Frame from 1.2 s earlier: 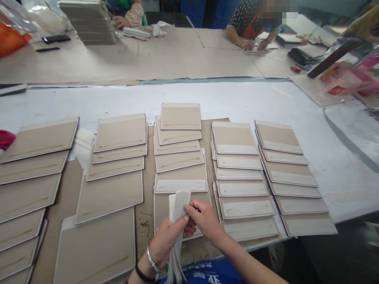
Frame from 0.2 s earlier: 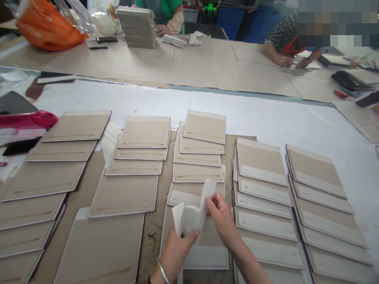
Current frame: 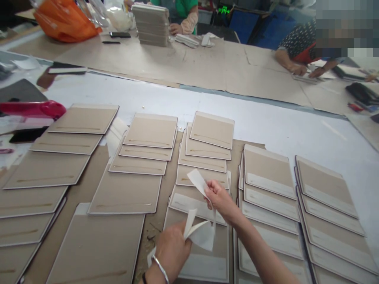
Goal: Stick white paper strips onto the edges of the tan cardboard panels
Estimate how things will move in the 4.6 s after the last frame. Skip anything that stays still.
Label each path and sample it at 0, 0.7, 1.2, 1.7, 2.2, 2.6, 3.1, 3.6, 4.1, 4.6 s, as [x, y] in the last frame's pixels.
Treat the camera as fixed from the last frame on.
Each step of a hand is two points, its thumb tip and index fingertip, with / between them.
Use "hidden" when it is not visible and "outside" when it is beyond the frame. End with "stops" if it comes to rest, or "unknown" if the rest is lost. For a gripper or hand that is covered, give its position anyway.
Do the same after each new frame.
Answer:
bundle of white paper strips: [185, 236] [178, 210] [178, 206] [179, 207] [180, 207] [180, 207] [181, 206] [181, 207] [181, 207] [173, 164]
white paper strip: [207, 197] [200, 182] [201, 182] [197, 180] [197, 180] [196, 179] [198, 180] [200, 181] [198, 180] [201, 181]
left hand: [184, 237]/[193, 234] [176, 200]/[184, 202] [175, 199]/[182, 199] [175, 199]/[181, 201] [175, 200]/[180, 203] [176, 200]/[181, 203] [176, 199]/[181, 204] [176, 199]/[181, 203] [175, 200]/[182, 204] [175, 163]/[176, 166]
right hand: [204, 188]/[204, 189] [191, 175]/[193, 180] [192, 177]/[195, 175] [217, 178]/[220, 181] [216, 179]/[220, 180] [215, 180]/[219, 181] [222, 193]/[221, 183] [231, 189]/[227, 183] [221, 184]/[217, 177] [231, 164]/[228, 170]

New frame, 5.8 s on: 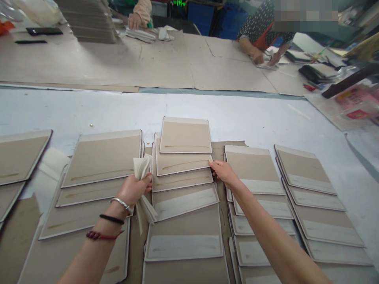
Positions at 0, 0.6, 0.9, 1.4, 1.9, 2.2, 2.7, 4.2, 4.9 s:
bundle of white paper strips: [142, 183] [142, 183] [138, 189] [127, 255] [135, 251] [133, 251] [129, 259] outside outside
tan cardboard panel: [186, 136] [185, 135] [188, 141] [195, 165] [194, 165] [193, 163] [180, 175] stops
tan cardboard panel: [184, 162] [183, 161] [184, 168] [188, 207] [187, 214] stops
tan cardboard panel: [182, 180] [183, 179] [183, 188] [189, 243] [186, 248] stops
left hand: [156, 177]/[153, 177] [156, 176]/[153, 176] [154, 182]/[151, 182] [149, 246]/[148, 236] [152, 242]/[151, 236] [151, 240]/[150, 230] [156, 255]/[153, 243] outside outside
right hand: [209, 161]/[212, 170] [208, 161]/[212, 168] [213, 170]/[215, 176] [223, 213]/[223, 221] [217, 179]/[220, 183] [220, 176]/[223, 179] [217, 175]/[218, 183] [165, 249]/[170, 259] [162, 250]/[169, 262]

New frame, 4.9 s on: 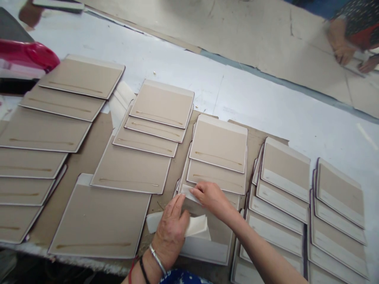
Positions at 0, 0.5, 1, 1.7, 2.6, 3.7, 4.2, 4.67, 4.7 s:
bundle of white paper strips: [187, 225] [187, 221] [183, 225] [185, 224] [186, 220] [186, 220] [183, 218] stops
white paper strip: [206, 200] [207, 199] [209, 197] [209, 196] [214, 197] [218, 199] [212, 196] [211, 193] [211, 193]
left hand: [179, 216]/[188, 215] [180, 211]/[187, 213] [170, 223]/[184, 219] [176, 215]/[186, 216] [180, 213]/[185, 219] [179, 214]/[185, 218] [175, 213]/[181, 216] stops
right hand: [192, 189]/[195, 199] [192, 187]/[195, 195] [192, 187]/[194, 193] [192, 186]/[194, 192] [232, 197]/[233, 199] [233, 211]/[234, 202] [216, 211]/[226, 196] [251, 217]/[247, 202] [251, 218]/[246, 203]

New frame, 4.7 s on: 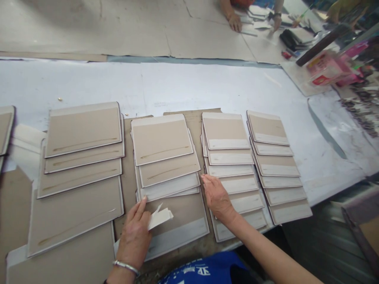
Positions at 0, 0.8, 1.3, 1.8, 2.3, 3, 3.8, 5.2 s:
bundle of white paper strips: [151, 222] [159, 210] [159, 213] [160, 215] [160, 217] [151, 208] [150, 206] [152, 204]
white paper strip: hidden hidden hidden [196, 181] [168, 179] [166, 174] stops
left hand: [141, 224]/[151, 221] [175, 213]/[175, 224] unknown
right hand: [206, 186]/[200, 176] [169, 213]/[170, 207] unknown

